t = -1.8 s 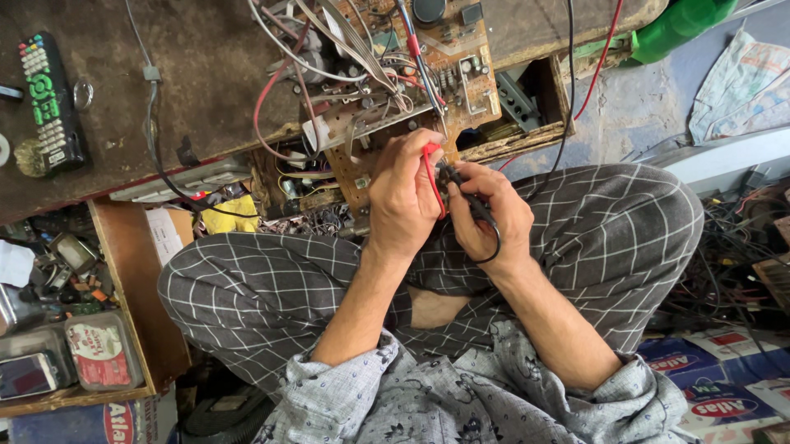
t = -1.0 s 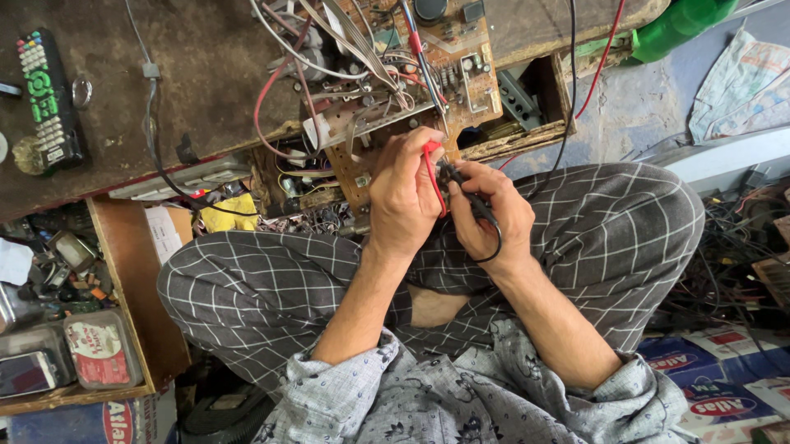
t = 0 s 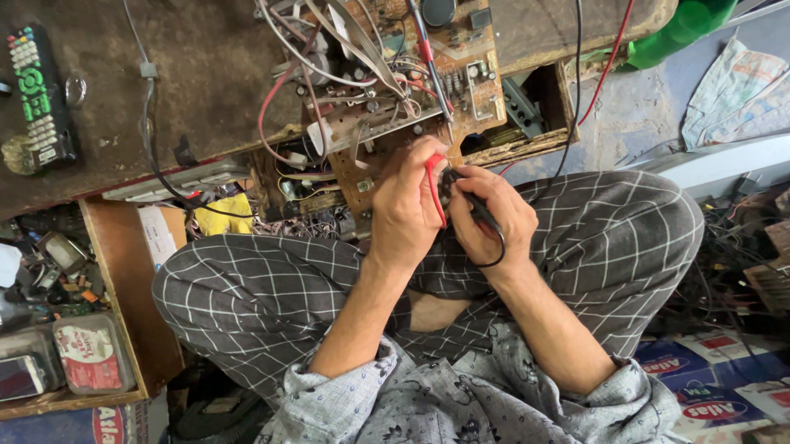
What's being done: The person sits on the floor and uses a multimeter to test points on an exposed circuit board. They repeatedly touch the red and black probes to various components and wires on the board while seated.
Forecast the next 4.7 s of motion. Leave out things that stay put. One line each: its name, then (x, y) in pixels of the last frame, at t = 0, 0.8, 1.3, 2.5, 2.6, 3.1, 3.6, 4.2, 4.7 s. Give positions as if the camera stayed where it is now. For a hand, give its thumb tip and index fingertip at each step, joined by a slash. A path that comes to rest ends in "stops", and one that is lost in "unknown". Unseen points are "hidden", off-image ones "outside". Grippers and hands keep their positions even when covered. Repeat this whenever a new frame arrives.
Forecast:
red multimeter probe: (433, 163) (403, 141) (411, 139) (420, 138) (418, 137) (406, 143) (407, 148) (428, 156) (436, 190)
black multimeter probe: (472, 199) (463, 182) (469, 181) (469, 184) (481, 184) outside outside (584, 205) (527, 218)
left hand: (434, 160)/(436, 141) (416, 141)/(405, 121) (421, 138)/(413, 117) (427, 139)/(420, 118) (427, 139)/(420, 117) (406, 149)/(404, 122) (407, 153)/(406, 131) (432, 157)/(430, 135) (451, 173)/(443, 151)
right hand: (458, 188)/(464, 180) (444, 165)/(451, 161) (450, 162)/(457, 158) (453, 167)/(461, 162) (468, 160)/(474, 156) outside (516, 17)/outside (570, 159)/(570, 163) (473, 203)/(488, 184)

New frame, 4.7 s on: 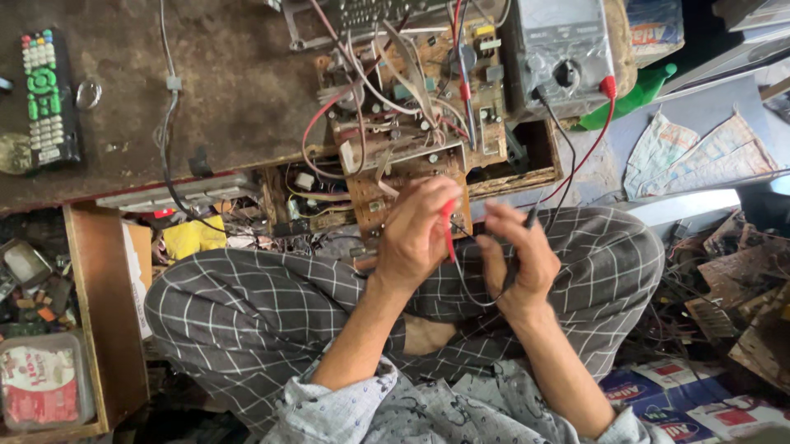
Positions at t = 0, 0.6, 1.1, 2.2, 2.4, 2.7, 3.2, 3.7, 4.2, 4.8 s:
red multimeter probe: (447, 217) (532, 233) (567, 245) (520, 225) (512, 219) (508, 207) (451, 239) (361, 265) (363, 254) (379, 192)
black multimeter probe: (521, 244) (559, 269) (588, 276) (552, 263) (542, 259) (537, 251) (498, 246) (641, 116) (608, 53) (472, 218)
gray analog multimeter: (562, 49) (562, 49) (562, 49) (562, 49) (562, 49) (562, 49) (562, 49) (562, 49) (552, 34) (562, 42)
brown circuit board with wires: (411, 127) (411, 127) (435, 145) (364, 133) (362, 138) (358, 114) stops
left hand: (459, 204)/(455, 184) (429, 184)/(414, 155) (431, 143)/(439, 129) (325, 116)/(331, 107) (330, 117)/(340, 108) (339, 77)/(340, 72) (367, 228)/(366, 203) (383, 250)/(375, 234) (366, 253)/(370, 239) (388, 190)/(380, 184)
right hand: (474, 230)/(489, 214) (530, 244)/(544, 232) (560, 246)/(575, 243) (522, 249)/(534, 236) (515, 244)/(528, 232) (511, 236)/(522, 224) (452, 265)/(460, 247) (569, 114)/(613, 79) (507, 94)/(566, 46) (431, 231)/(438, 216)

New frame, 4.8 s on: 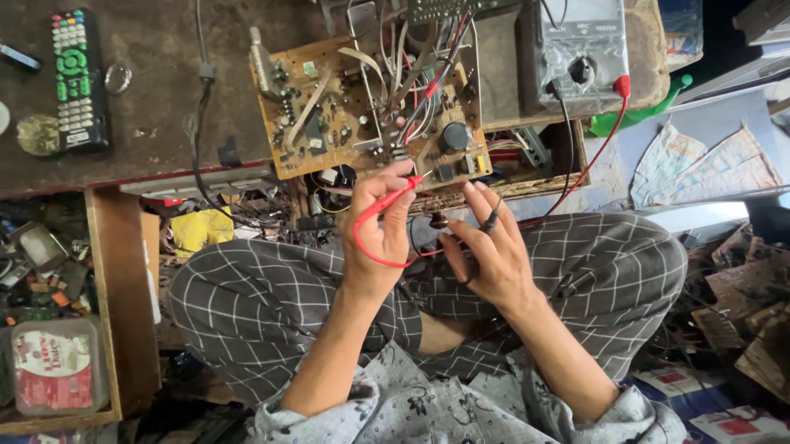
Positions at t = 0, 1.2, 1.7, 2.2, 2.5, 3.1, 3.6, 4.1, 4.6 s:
red multimeter probe: (397, 194) (282, 152) (283, 118) (262, 132) (285, 154) (449, 198) (449, 194) (466, 192) (474, 189)
black multimeter probe: (489, 224) (517, 210) (525, 188) (535, 201) (539, 204) (534, 196) (576, 206) (563, 201) (555, 191)
brown circuit board with wires: (373, 111) (374, 113) (377, 114) (382, 121) (389, 127) (388, 121) stops
left hand: (407, 192)/(399, 185) (300, 144)/(292, 141) (292, 106)/(289, 108) (265, 114)/(265, 116) (287, 143)/(282, 141) (460, 196)/(445, 193) (460, 193)/(442, 191) (475, 194)/(470, 186) (474, 199)/(479, 189)
right hand: (445, 235)/(454, 221) (488, 181)/(498, 175) (500, 170)/(503, 170) (510, 184)/(517, 189) (518, 196)/(522, 197) (511, 195)/(514, 192) (553, 197)/(552, 185) (550, 192)/(561, 189) (545, 188)/(548, 175)

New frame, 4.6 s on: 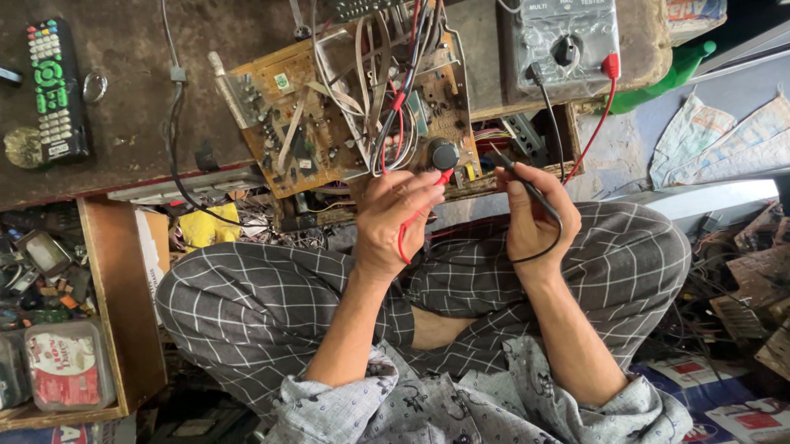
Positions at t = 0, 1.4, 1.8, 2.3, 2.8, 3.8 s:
left hand: (437, 198)/(438, 187) (443, 194)/(441, 181) (443, 192)/(443, 179) (444, 193)/(445, 180) (445, 191)/(446, 178) (443, 184)/(447, 170)
right hand: (515, 181)/(519, 167) (532, 180)/(530, 169) (523, 176)/(521, 167) stops

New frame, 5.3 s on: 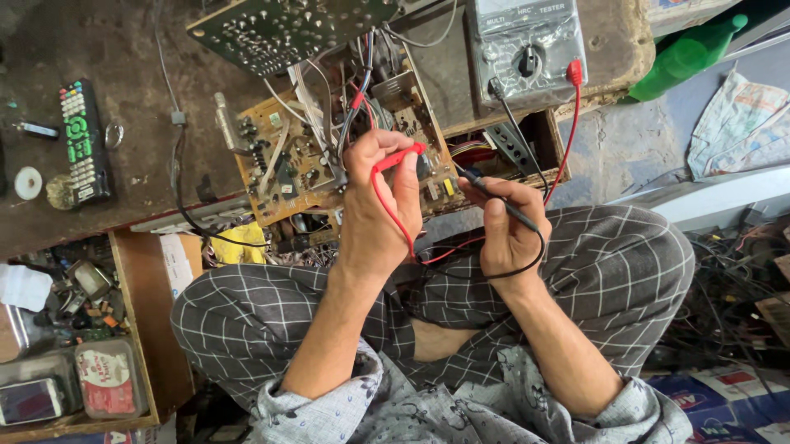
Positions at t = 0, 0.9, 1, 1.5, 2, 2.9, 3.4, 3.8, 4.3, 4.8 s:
red multimeter probe: (401, 155) (400, 132) (403, 129) (404, 133) (406, 139) stops
black multimeter probe: (497, 200) (515, 162) (514, 164) (499, 163) (500, 162) stops
left hand: (411, 158)/(393, 137) (420, 136)/(399, 99) (419, 135)/(399, 98) (422, 137)/(402, 113) (421, 141)/(404, 124) (425, 138)/(406, 121) (425, 137)/(406, 121) (425, 139)/(406, 124) stops
right hand: (494, 201)/(494, 186) (502, 162)/(534, 154) (500, 164)/(537, 155) (491, 165)/(525, 149) (488, 164)/(520, 140) (484, 162)/(514, 130) (486, 162)/(521, 127) stops

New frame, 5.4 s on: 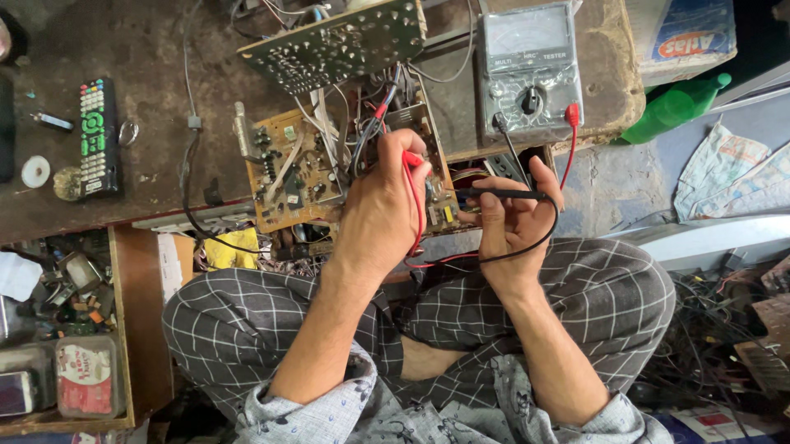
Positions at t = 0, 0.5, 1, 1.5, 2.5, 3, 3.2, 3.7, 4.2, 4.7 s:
red multimeter probe: (412, 160) (427, 153) (420, 162) (419, 161) (420, 186) (424, 190) (424, 199) (423, 199) (418, 201) (413, 194)
black multimeter probe: (500, 194) (503, 194) (493, 195) (489, 193) (489, 211) (487, 208) (483, 211) stops
left hand: (426, 164)/(412, 145) (431, 160)/(426, 139) (423, 167)/(419, 152) (419, 166)/(420, 153) (429, 183)/(421, 175) (432, 189)/(424, 182) (432, 194)/(426, 188) (430, 195)/(424, 189) (428, 194)/(419, 186) (423, 193)/(411, 186)
right hand: (488, 195)/(535, 161) (485, 198)/(531, 163) (478, 199)/(514, 162) (474, 198)/(508, 161) (473, 210)/(485, 199) (468, 208)/(481, 197) (464, 211)/(476, 200) stops

